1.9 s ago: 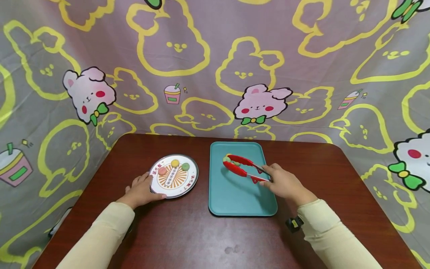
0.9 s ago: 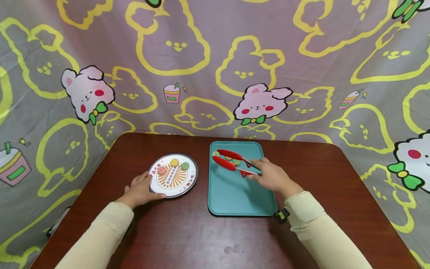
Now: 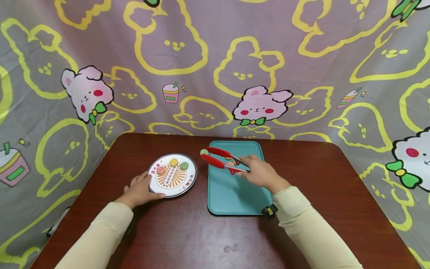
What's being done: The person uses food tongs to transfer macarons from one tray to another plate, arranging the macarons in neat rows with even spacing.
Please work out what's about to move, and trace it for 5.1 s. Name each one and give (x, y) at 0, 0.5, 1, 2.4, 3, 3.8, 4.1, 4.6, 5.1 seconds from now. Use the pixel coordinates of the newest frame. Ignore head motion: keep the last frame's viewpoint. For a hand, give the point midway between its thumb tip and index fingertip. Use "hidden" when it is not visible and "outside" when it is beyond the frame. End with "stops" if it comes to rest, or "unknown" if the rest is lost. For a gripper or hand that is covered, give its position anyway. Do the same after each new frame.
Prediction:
red-tipped food tongs: (225, 161) (219, 161) (213, 164) (199, 169) (194, 172) (190, 175) stops
green macaron: (204, 152) (198, 153) (193, 157) (178, 163) (175, 168) (172, 170) stops
right hand: (239, 166) (231, 166) (225, 168) (210, 173) (205, 175) (201, 178) stops

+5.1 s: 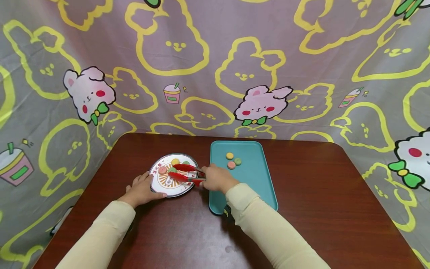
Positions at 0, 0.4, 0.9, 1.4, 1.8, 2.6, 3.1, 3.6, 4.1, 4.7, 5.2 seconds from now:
red-tipped food tongs: (189, 174) (189, 174) (189, 175) (196, 171) (200, 170) (213, 165) (225, 165) (237, 167) (245, 169) (249, 171) (249, 173)
right hand: (201, 177) (201, 177) (200, 177) (207, 175) (211, 174) (226, 172) (239, 173) (252, 175) (258, 177) (264, 178) (263, 180)

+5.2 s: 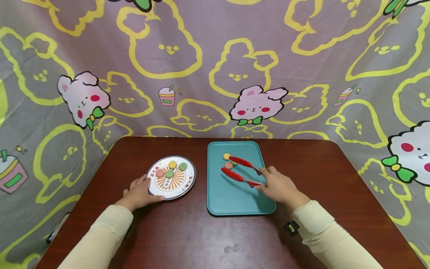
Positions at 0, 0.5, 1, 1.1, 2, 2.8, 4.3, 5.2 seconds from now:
red-tipped food tongs: (245, 173) (245, 174) (245, 174) (245, 173) (244, 173) (244, 173) (239, 167) (228, 165)
pink macaron: (228, 165) (228, 165) (228, 165) (228, 165) (228, 166) (227, 166) (221, 159) (209, 158)
right hand: (259, 179) (259, 180) (258, 180) (258, 180) (255, 178) (255, 178) (251, 173) (240, 171)

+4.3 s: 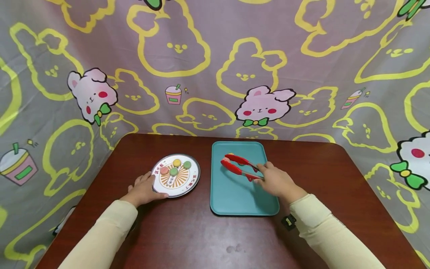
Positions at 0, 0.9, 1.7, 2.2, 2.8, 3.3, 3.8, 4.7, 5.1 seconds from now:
red-tipped food tongs: (243, 167) (233, 165) (225, 164) (221, 165) (215, 168) (212, 170) (209, 171) (202, 174) (201, 174)
pink macaron: (226, 159) (214, 158) (207, 156) (202, 158) (197, 162) (194, 165) (192, 168) (184, 171) (185, 172)
right hand: (255, 174) (244, 171) (236, 170) (231, 170) (226, 171) (223, 173) (219, 174) (212, 176) (211, 177)

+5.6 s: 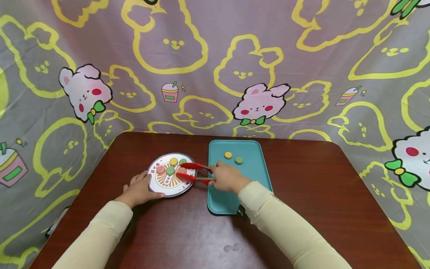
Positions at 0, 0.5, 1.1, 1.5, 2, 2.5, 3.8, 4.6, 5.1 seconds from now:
red-tipped food tongs: (198, 173) (200, 174) (205, 171) (212, 168) (220, 166) (226, 165) (248, 166) (255, 167) (257, 168)
right hand: (209, 176) (211, 176) (218, 174) (225, 172) (233, 171) (242, 171) (264, 173) (270, 174) (270, 175)

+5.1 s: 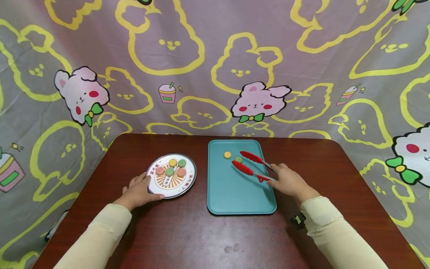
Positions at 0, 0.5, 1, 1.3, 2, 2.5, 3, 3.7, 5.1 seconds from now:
red-tipped food tongs: (256, 168) (257, 168) (257, 168) (257, 168) (257, 169) (257, 168) (252, 166) (241, 163) (217, 163)
olive-green macaron: (239, 160) (239, 160) (239, 160) (240, 159) (241, 159) (241, 159) (235, 157) (223, 154) (198, 154)
right hand: (270, 174) (269, 174) (268, 173) (268, 174) (268, 175) (269, 175) (265, 173) (253, 170) (228, 167)

